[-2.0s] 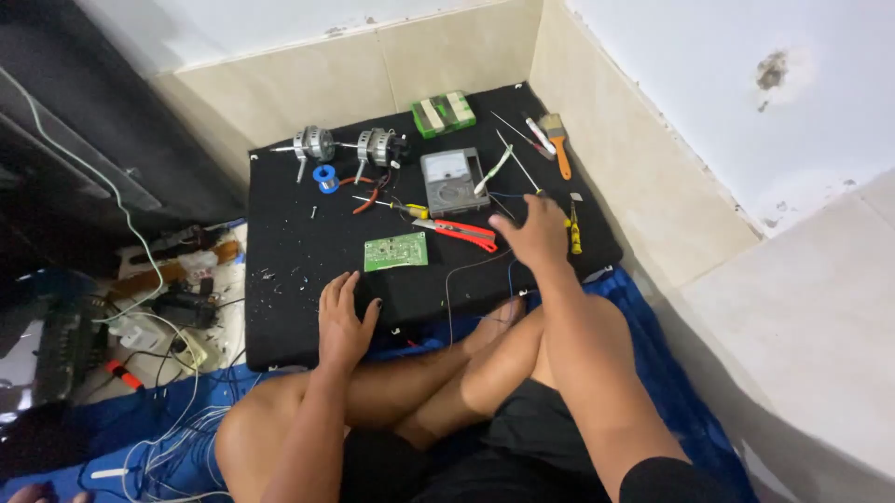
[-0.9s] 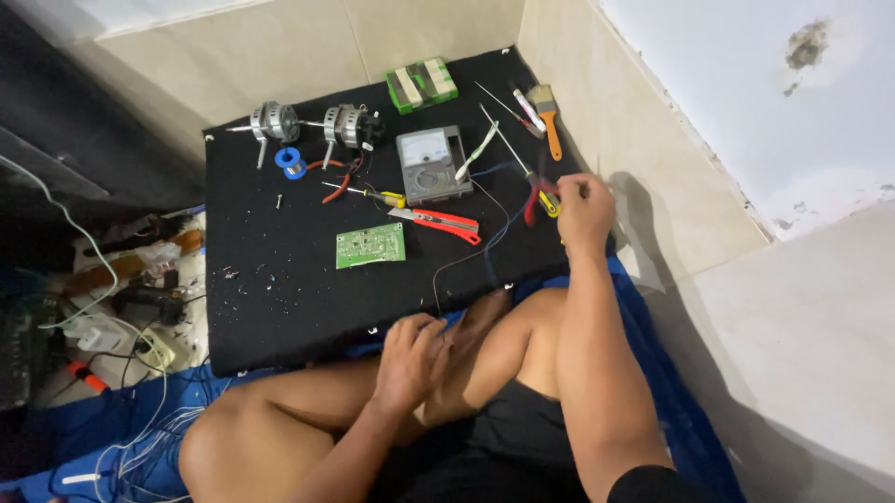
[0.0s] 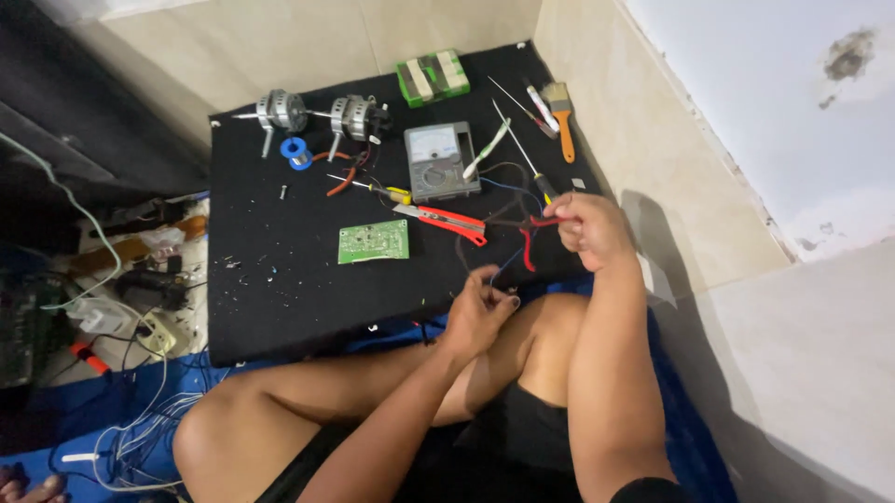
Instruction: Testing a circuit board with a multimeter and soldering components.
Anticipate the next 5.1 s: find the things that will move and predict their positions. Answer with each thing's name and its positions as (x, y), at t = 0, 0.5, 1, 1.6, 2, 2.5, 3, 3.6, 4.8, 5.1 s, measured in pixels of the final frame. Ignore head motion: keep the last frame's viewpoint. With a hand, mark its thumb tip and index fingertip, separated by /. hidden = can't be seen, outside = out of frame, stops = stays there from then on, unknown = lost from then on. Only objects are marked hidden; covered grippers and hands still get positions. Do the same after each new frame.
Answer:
red multimeter probe: hidden hidden hidden hidden (145, 486) hidden hidden hidden (294, 249) (304, 250)
red-handled pliers: (531, 233) (552, 190) (511, 206) (527, 222) stops
left hand: (515, 305)/(497, 275) (358, 363)/(352, 317) (338, 365)/(347, 334) (316, 380)/(310, 340) (202, 384)/(205, 358) (336, 465)/(346, 444) (325, 450)/(336, 428) (265, 249)/(271, 220) (315, 237)/(317, 230) (324, 245)/(322, 233)
right hand: (564, 211)/(551, 209) (583, 180)/(579, 177) (516, 214)/(526, 208) (398, 311)/(401, 315) (430, 302)/(430, 315) (331, 432)/(300, 389) (346, 439)/(354, 432) (375, 220)/(386, 202) (354, 238)/(360, 234) (352, 245)/(359, 241)

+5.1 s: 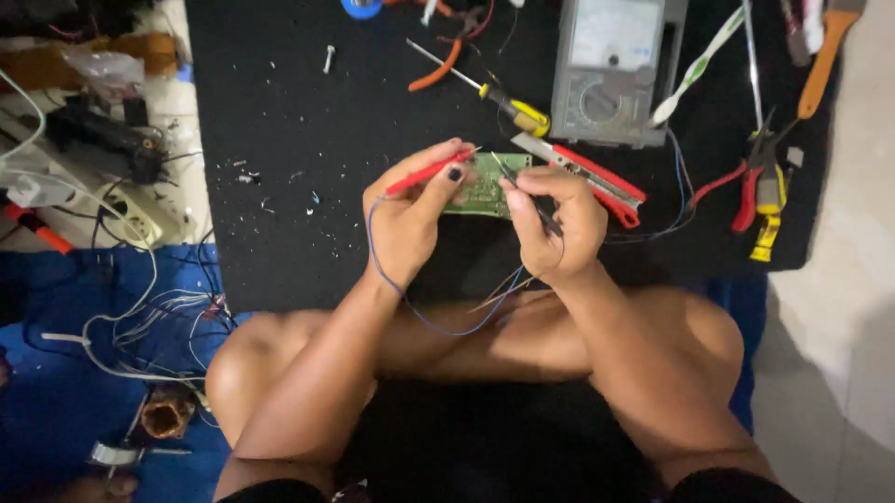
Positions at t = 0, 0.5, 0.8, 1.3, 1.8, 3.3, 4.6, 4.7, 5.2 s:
red multimeter probe: (427, 172) (438, 174) (437, 174) (435, 173) (438, 173) (404, 174) (408, 182) stops
black multimeter probe: (533, 205) (529, 200) (531, 193) (536, 196) (541, 196) (514, 209) (544, 214) (562, 209) (552, 203)
red utility knife: (583, 173) (583, 173) (583, 173) (583, 173) (583, 173) (583, 173) (583, 173) (593, 177) (602, 166)
left hand: (463, 172)/(460, 147) (476, 169)/(475, 146) (474, 170)/(473, 149) (473, 173)/(469, 153) (476, 174)/(473, 154) (428, 179)/(431, 162) (432, 195)/(435, 178) stops
right hand: (512, 187)/(523, 182) (504, 185)/(513, 179) (507, 184)/(514, 178) (507, 183)/(511, 176) (511, 183)/(515, 179) (490, 197)/(488, 188) (515, 202)/(509, 196) (531, 199)/(527, 195) (518, 193)/(517, 185)

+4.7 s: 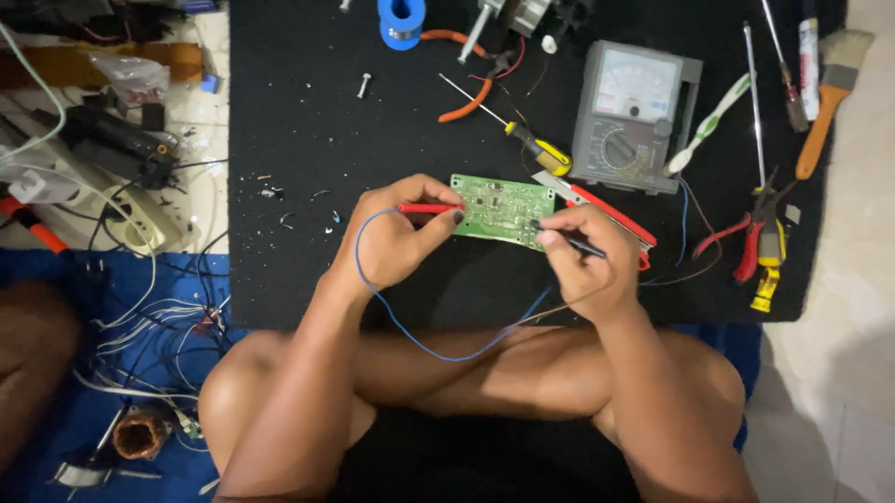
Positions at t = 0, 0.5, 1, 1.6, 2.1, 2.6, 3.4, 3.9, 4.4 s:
green circuit board: (501, 211) (504, 204) (505, 205) (501, 205) (505, 203) (504, 204) (508, 204) (470, 223) (475, 220)
red multimeter probe: (429, 208) (426, 207) (429, 206) (427, 209) (431, 206) (429, 206) (432, 203) (399, 173) (404, 176)
black multimeter probe: (576, 243) (567, 237) (545, 241) (543, 240) (546, 238) (546, 238) (552, 240) (520, 270) (549, 225)
left hand: (449, 222)/(452, 206) (448, 221)/(453, 203) (450, 221)/(455, 207) (449, 222)/(454, 210) (450, 223)/(453, 211) (455, 219)/(457, 207) (456, 219)/(458, 205) (437, 175)/(432, 160) (435, 178)/(431, 163)
right hand: (545, 232)/(542, 227) (535, 225)/(533, 217) (517, 231)/(515, 225) (515, 232)/(513, 226) (515, 230)/(513, 224) (517, 228)/(518, 224) (522, 231)/(520, 224) (504, 277)/(493, 270) (531, 224)/(526, 212)

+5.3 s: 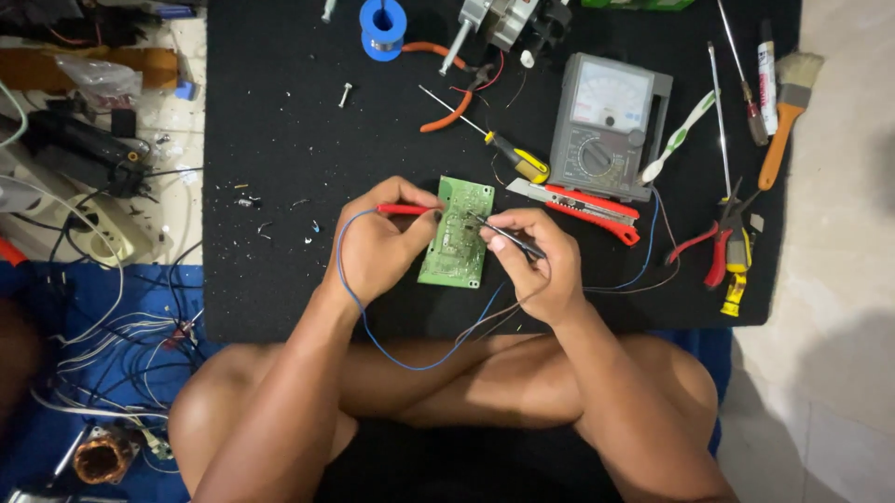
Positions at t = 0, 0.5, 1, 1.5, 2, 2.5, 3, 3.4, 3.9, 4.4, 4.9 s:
left hand: (434, 222)/(434, 207) (444, 228)/(441, 220) (443, 231)/(440, 223) (445, 231)/(440, 222) (448, 231)/(443, 220) (450, 229)/(446, 219) (445, 228)/(440, 219) (443, 228)/(440, 220) (444, 230)/(441, 221) (444, 230)/(443, 223) (441, 225)/(444, 214)

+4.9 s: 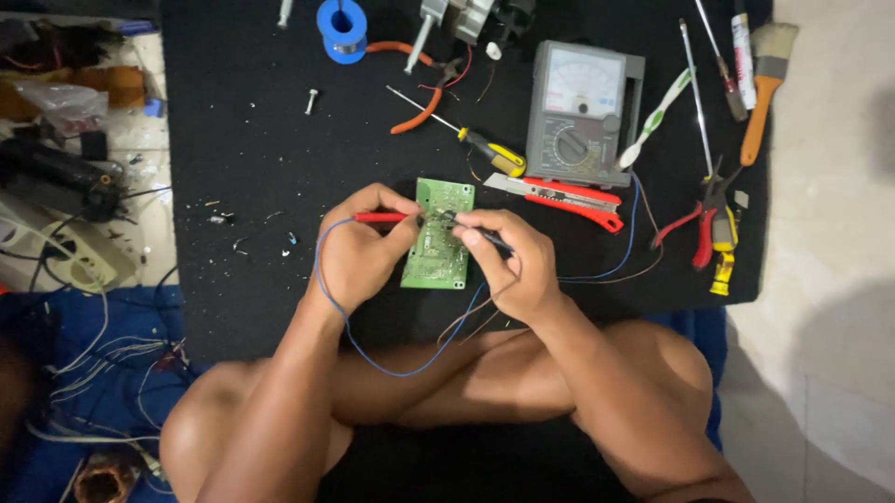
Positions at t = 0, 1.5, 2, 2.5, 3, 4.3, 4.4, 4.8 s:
red multimeter probe: (383, 217) (389, 217) (371, 210) (369, 208) (378, 212) (406, 225) stops
black multimeter probe: (485, 235) (483, 243) (510, 229) (515, 223) (500, 232) (503, 223) stops
left hand: (412, 226)/(414, 215) (424, 225)/(422, 212) (410, 215)/(404, 203) (404, 203)/(400, 193) (415, 209)/(409, 198) (429, 226)/(426, 219) stops
right hand: (461, 230)/(454, 219) (462, 237)/(456, 226) (490, 221)/(482, 208) (499, 214)/(496, 209) (487, 221)/(483, 215) stops

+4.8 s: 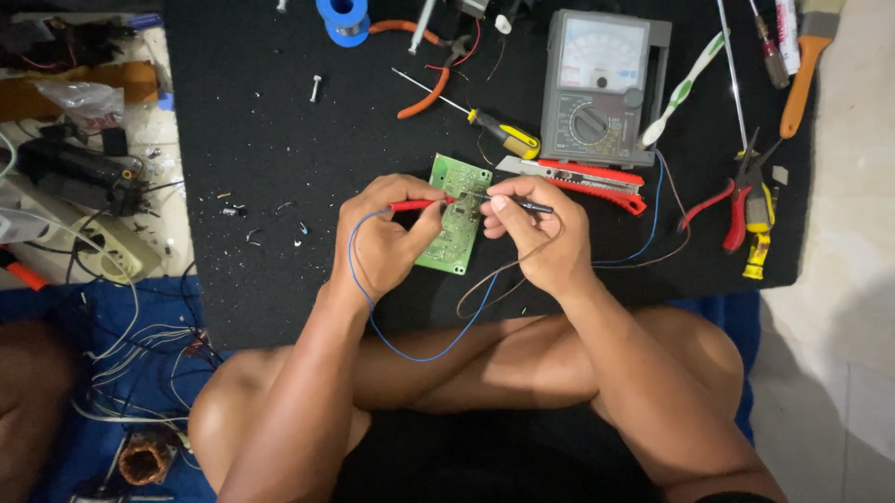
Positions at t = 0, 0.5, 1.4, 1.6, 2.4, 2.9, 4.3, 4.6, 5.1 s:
red multimeter probe: (418, 204) (420, 202) (420, 202) (418, 202) (418, 203) (426, 194) (424, 190) stops
left hand: (443, 205)/(441, 200) (445, 203)/(445, 198) (441, 203)/(441, 198) (442, 204)/(442, 197) (443, 206)/(441, 199) (448, 192)/(449, 187) stops

